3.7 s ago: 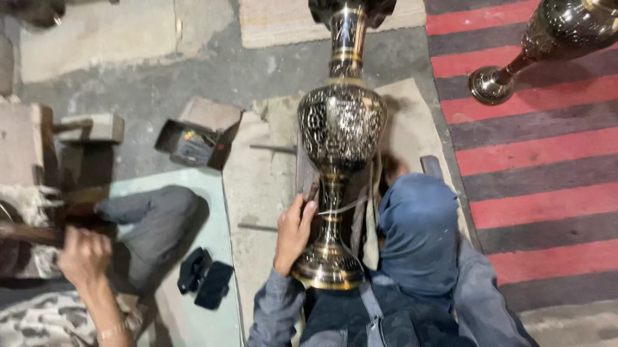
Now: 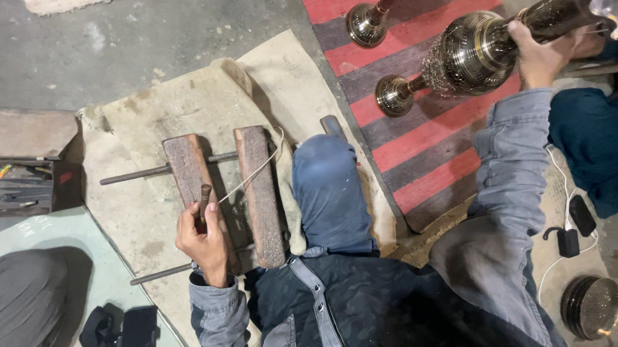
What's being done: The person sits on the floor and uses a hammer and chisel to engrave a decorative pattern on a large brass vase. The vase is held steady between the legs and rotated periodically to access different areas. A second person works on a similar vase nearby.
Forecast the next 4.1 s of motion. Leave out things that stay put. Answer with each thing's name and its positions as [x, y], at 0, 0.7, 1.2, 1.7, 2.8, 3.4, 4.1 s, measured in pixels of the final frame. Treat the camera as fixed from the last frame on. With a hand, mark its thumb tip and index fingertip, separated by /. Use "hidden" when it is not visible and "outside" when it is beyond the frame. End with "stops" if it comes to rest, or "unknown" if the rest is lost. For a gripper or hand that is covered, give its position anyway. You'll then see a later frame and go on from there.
engraved black brass vase: [473, 56] [439, 155] stops
engraved black brass vase: [372, 19] [372, 19] [368, 14] [360, 1] [237, 102] [224, 166] [227, 166]
small metal chisel: [204, 207] [255, 250] [261, 254] [222, 264] [198, 270] [213, 299] [113, 199]
white string: [251, 176] [271, 209] [273, 217] [251, 209] [248, 222] [259, 245] [236, 233]
left hand: [209, 202]/[200, 203] [256, 256]/[248, 247] [259, 265]/[250, 256] [227, 253]/[218, 251] [182, 280]/[190, 267] [213, 284]/[223, 274] [116, 161]/[124, 160]

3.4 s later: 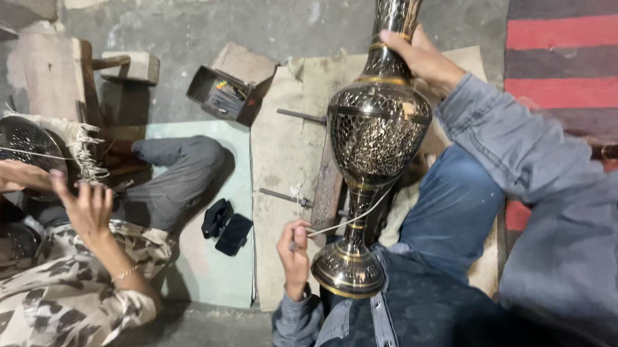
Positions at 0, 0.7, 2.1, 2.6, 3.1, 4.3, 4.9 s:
small metal chisel: [295, 241] [282, 126] [348, 135] [372, 165] hidden hidden hidden
red and black taped mallet stick with white tip: [430, 161] [430, 161] [508, 131] [459, 115] [436, 142] [440, 152] [455, 161]
white string: [352, 219] [351, 190] [355, 204] stops
left hand: [301, 230]/[310, 228] [298, 100]/[301, 102] [367, 157]/[361, 131] [378, 170]/[377, 154] [373, 170]/[372, 158] [373, 171]/[382, 154] [377, 177]/[384, 161]
right hand: [371, 33]/[382, 21] [403, 157]/[393, 149] [491, 162]/[520, 150] [506, 130]/[506, 105] [466, 138]/[479, 109] [457, 148]/[470, 128] [463, 162]/[465, 133]

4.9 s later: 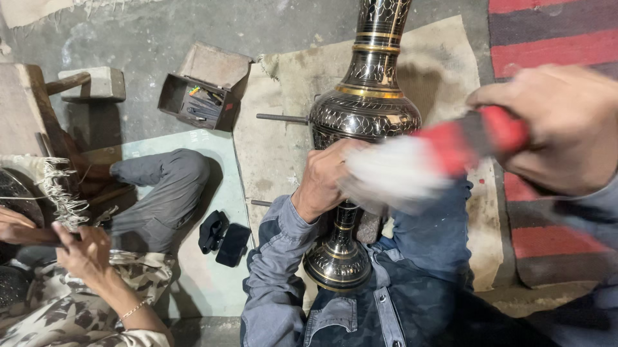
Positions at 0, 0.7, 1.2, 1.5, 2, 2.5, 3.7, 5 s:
engraved black brass vase: [364, 128] [364, 128] [364, 128] [364, 128] [364, 128] [364, 128] [364, 128] [368, 94]
small metal chisel: hidden hidden [392, 161] [395, 161] [393, 162] [391, 163] hidden [293, 216]
red and black taped mallet stick with white tip: [454, 149] [445, 144] [525, 132] [524, 131] [453, 143] [544, 147] [471, 131] hidden
left hand: [371, 171]/[377, 155] [375, 169]/[382, 153] [380, 166]/[386, 150] [382, 167]/[386, 151] [383, 166]/[393, 149] [378, 166]/[390, 147] [375, 165]/[383, 152] [294, 218]/[302, 212]
right hand: [462, 150]/[462, 119] [478, 131]/[478, 106] [457, 124]/[476, 105] [462, 121]/[470, 107] [462, 138]/[472, 118] [457, 139]/[483, 105] [487, 128]/[504, 113] [415, 43]/[391, 37]

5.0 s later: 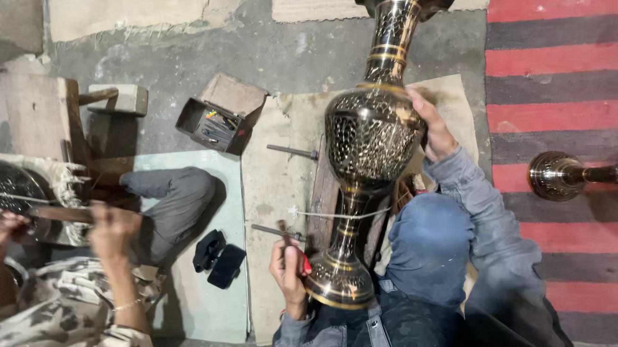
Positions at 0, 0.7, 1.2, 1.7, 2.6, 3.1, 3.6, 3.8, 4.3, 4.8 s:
small metal chisel: [290, 243] [348, 116] [359, 106] [381, 110] [385, 128] [388, 127] [407, 117] [407, 117] [411, 119] [415, 122]
red and black taped mallet stick with white tip: hidden hidden [412, 183] [546, 154] [455, 86] [459, 85] [517, 69] [519, 69] [457, 99] [483, 93]
left hand: [291, 245]/[299, 240] [362, 142]/[355, 113] [372, 134]/[364, 93] [387, 136]/[379, 95] [393, 140]/[392, 105] [395, 143]/[397, 107] [397, 143]/[401, 107] [397, 142]/[402, 106] [396, 143]/[404, 109] [395, 145]/[405, 114]
right hand: [417, 96]/[397, 87] [426, 215]/[431, 210] [426, 195]/[431, 192] [496, 155]/[503, 131] [485, 84]/[497, 64] [490, 82]/[499, 61] [486, 83]/[501, 68] [483, 84]/[498, 68] [478, 91]/[499, 75] [476, 90]/[492, 83]

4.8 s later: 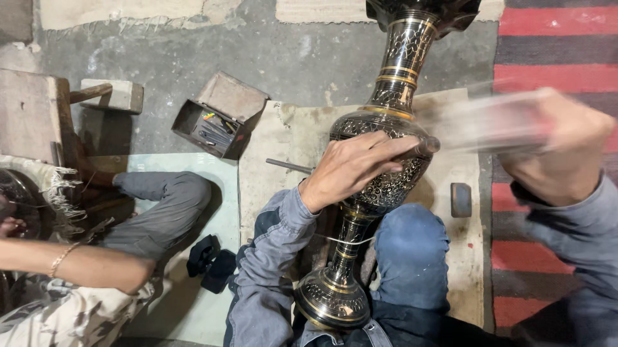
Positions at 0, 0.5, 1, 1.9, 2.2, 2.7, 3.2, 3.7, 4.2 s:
small metal chisel: [420, 147] [425, 151] [424, 157] [413, 118] [442, 135] [447, 142] stops
red and black taped mallet stick with white tip: [492, 123] [550, 130] [531, 152] [454, 193] [496, 151] [554, 135] [571, 138] [574, 134] [550, 130]
left hand: [398, 169]/[411, 140] [400, 171]/[418, 139] [399, 173]/[420, 145] [405, 150]/[413, 105] [418, 159]/[437, 122] [417, 160]/[443, 129] stops
right hand: [485, 119]/[503, 114] [511, 127]/[520, 118] [513, 143]/[530, 133] [436, 212]/[454, 200] [511, 154]/[529, 142] [519, 140]/[539, 133] [510, 137]/[538, 120] [537, 135]/[565, 123] [545, 131]/[552, 129]

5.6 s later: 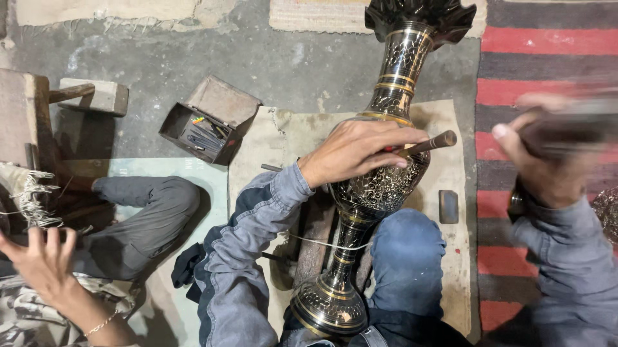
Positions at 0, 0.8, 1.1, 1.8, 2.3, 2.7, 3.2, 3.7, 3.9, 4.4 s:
small metal chisel: [427, 146] [428, 144] [428, 143] [438, 144] [367, 117] [399, 133] [425, 144] [407, 148] [406, 149] [421, 146]
red and black taped mallet stick with white tip: [575, 125] [578, 120] [532, 124] [539, 127] [518, 151] [507, 163] [570, 123] [481, 122] [478, 125] [572, 118]
left hand: [405, 164]/[424, 133] [407, 165]/[426, 132] [406, 165]/[425, 134] [412, 164]/[431, 133] [371, 147]/[371, 116] [394, 163]/[403, 127] [401, 166]/[418, 133] stops
right hand: [499, 121]/[531, 101] [516, 133]/[538, 125] [522, 129]/[538, 133] [509, 126]/[532, 114] [414, 238]/[422, 236] [458, 180]/[479, 167] [505, 128]/[533, 114] [491, 132]/[513, 120] [494, 135]/[511, 119] [496, 127]/[521, 116]

